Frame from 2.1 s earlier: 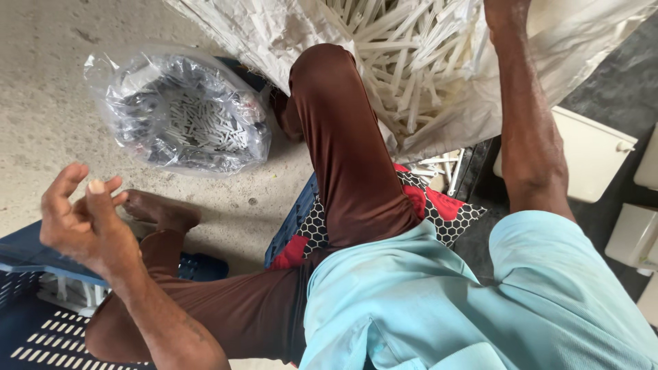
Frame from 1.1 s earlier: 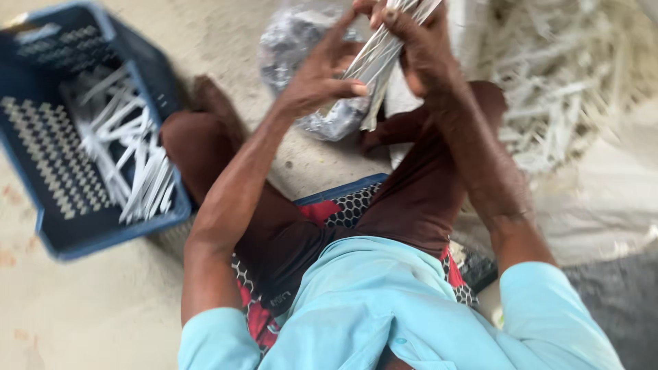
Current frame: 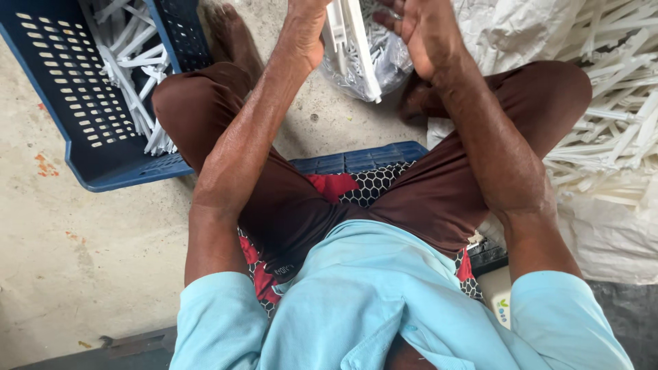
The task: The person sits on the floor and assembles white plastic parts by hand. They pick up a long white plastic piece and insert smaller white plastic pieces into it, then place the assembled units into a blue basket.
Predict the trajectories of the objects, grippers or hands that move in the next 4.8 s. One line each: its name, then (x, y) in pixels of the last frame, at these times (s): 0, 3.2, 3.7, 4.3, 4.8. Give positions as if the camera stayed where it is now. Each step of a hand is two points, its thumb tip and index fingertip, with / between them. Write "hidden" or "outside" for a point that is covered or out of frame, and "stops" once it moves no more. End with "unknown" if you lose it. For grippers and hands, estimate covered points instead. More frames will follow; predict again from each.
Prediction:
bundle of long white plastic pieces: (350, 31) hidden hidden outside outside
handful of small white plastic pins: hidden hidden (385, 32) (443, 2) (469, 1)

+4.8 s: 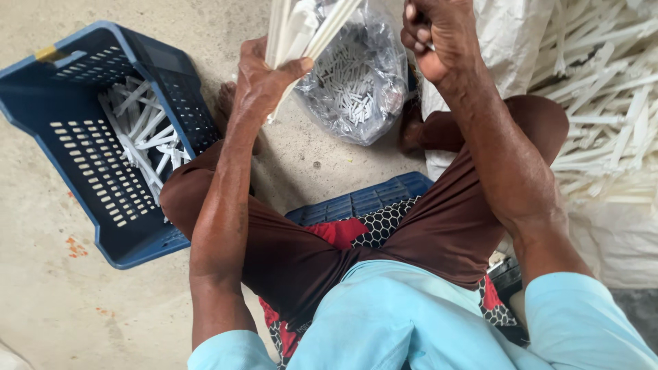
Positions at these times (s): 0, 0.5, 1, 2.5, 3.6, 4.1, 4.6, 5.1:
bundle of long white plastic pieces: (298, 31) (314, 28) (311, 27) (329, 46) (324, 45) (332, 51) stops
handful of small white plastic pins: (429, 44) (451, 27) (445, 28) hidden (443, 38) (442, 40) stops
left hand: (306, 63)/(273, 40) (323, 54)/(290, 28) (316, 50)/(287, 7) (324, 74)/(310, 27) (320, 72)/(301, 22) (325, 79)/(310, 28) (328, 81)/(315, 39) (327, 80)/(315, 37)
right hand: outside/(420, 5) outside outside (434, 7)/(432, 21) outside/(438, 15) (425, 15)/(440, 25) (438, 25)/(445, 43) (432, 9)/(431, 27)

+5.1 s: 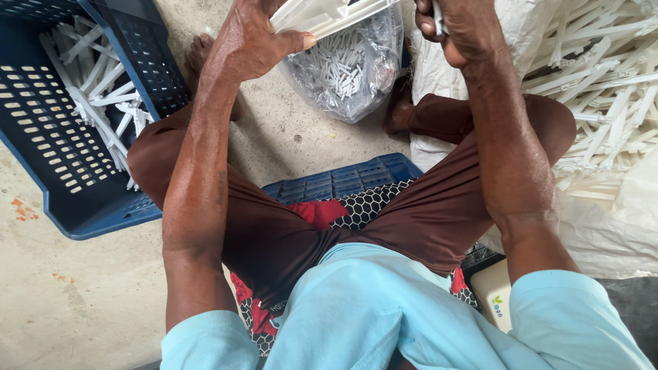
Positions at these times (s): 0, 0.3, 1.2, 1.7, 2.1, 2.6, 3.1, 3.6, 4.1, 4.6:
bundle of long white plastic pieces: (321, 14) (325, 14) (314, 16) (315, 18) (317, 18) (314, 23) (315, 22) (312, 25) stops
handful of small white plastic pins: (438, 18) (436, 20) (431, 23) (431, 21) (426, 21) (427, 24) (428, 27) (427, 28) (426, 30) (421, 37)
left hand: (309, 44)/outside (312, 44)/outside (307, 40)/(293, 10) (307, 43)/(293, 13) (307, 42)/(295, 9) (303, 45)/(288, 23) (307, 42)/(289, 27) (306, 43)/(287, 25) (306, 44)/(285, 35) (307, 46)/(287, 41)
right hand: outside outside/(427, 8) outside/(427, 5) outside/(427, 14) outside/(424, 7) (417, 1)/(423, 26) outside/(423, 12) outside/(430, 29) outside/(422, 14) outside/(417, 16)

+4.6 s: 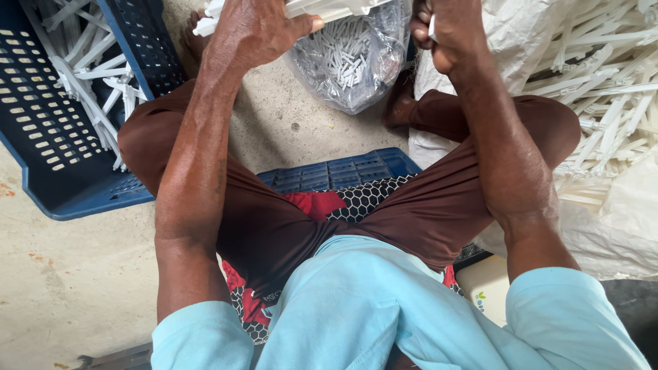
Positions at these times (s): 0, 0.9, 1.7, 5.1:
right hand: outside/(429, 4) outside/(437, 1) outside/(431, 16) (412, 11)/(411, 21)

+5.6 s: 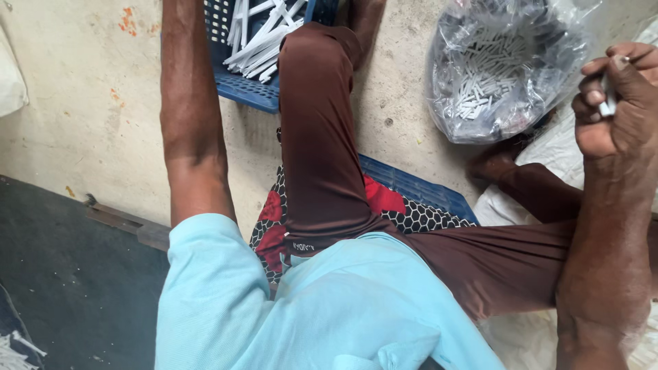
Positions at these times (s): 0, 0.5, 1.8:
handful of small white plastic pins: (607, 100) (621, 79) (603, 75)
right hand: (614, 60)/(618, 61) outside/(654, 35) (657, 41)/(623, 54)

